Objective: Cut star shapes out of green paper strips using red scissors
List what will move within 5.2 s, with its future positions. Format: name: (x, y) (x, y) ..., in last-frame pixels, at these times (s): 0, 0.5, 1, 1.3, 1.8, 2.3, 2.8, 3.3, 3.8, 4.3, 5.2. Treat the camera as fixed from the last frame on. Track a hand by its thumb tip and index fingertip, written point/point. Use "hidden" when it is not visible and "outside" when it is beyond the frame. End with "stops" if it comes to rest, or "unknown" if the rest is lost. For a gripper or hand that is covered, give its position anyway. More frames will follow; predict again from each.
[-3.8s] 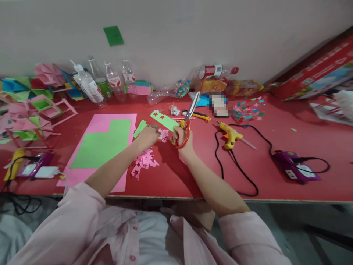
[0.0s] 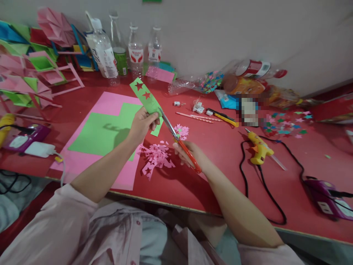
green paper strip with star cutouts: (146, 98) (146, 99) (146, 98) (147, 99) (146, 98) (146, 99) (145, 99) (142, 106) (144, 112) (145, 113) (145, 101)
left hand: (157, 114)/(155, 115) (157, 114)/(154, 115) (158, 114)/(154, 116) (158, 114)/(155, 116) (156, 110)/(154, 115) (155, 111)/(153, 116) (156, 111)/(154, 116) (157, 113)/(153, 127) (159, 113)/(156, 128) (160, 112)/(159, 128) (157, 109)/(153, 119)

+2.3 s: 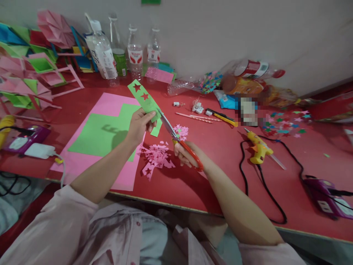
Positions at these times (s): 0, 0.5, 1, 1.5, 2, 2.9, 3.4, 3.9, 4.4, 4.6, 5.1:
green paper strip with star cutouts: (145, 99) (145, 99) (141, 107) (144, 113) (145, 113) (145, 101) (152, 96) stops
left hand: (155, 112)/(153, 117) (156, 111)/(153, 117) (156, 113)/(153, 127) (159, 113)/(156, 129) (160, 113)/(158, 129) (157, 110)/(152, 119) (157, 110)/(153, 114) stops

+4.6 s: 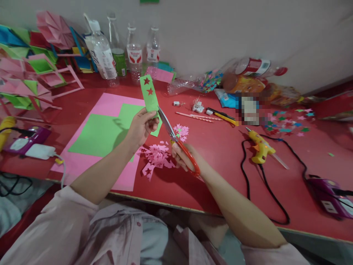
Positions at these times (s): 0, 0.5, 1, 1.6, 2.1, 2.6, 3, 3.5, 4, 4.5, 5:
green paper strip with star cutouts: (149, 95) (149, 97) (149, 100) (157, 95) (158, 95) (160, 96) (159, 96) (154, 94) (152, 96) stops

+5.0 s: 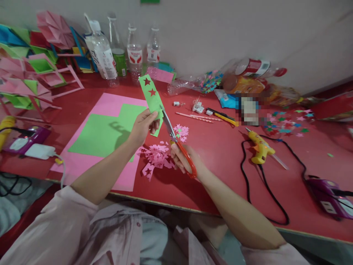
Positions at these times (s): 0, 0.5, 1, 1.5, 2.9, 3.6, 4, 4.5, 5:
green paper strip with star cutouts: (152, 96) (154, 97) (157, 96) (157, 96) (163, 99) (167, 107) (168, 100) (171, 99) (170, 112)
left hand: (158, 110)/(156, 120) (159, 111)/(156, 120) (157, 109)/(154, 118) (158, 112)/(153, 116) (152, 107)/(151, 111) (154, 112)/(152, 115) (157, 112)/(154, 117) (157, 112)/(156, 115) (155, 109)/(151, 114)

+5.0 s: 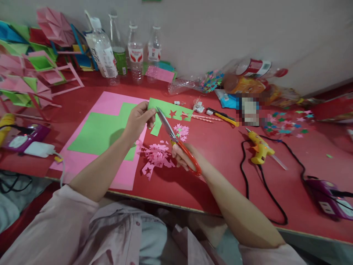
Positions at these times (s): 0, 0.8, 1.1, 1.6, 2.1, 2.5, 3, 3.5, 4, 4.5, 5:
green paper strip with star cutouts: (171, 111) (172, 113) (172, 113) (172, 113) (171, 114) (172, 114) (171, 112) (171, 109) (172, 112) (171, 111) (169, 99)

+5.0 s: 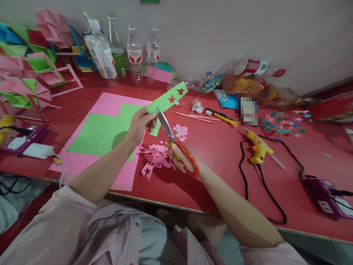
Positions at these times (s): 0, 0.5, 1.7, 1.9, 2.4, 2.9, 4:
green paper strip with star cutouts: (168, 99) (166, 99) (170, 105) (167, 117) (156, 109) (155, 113) (155, 115)
left hand: (155, 113)/(153, 117) (156, 113)/(155, 117) (154, 113)/(151, 117) (151, 109)/(146, 113) stops

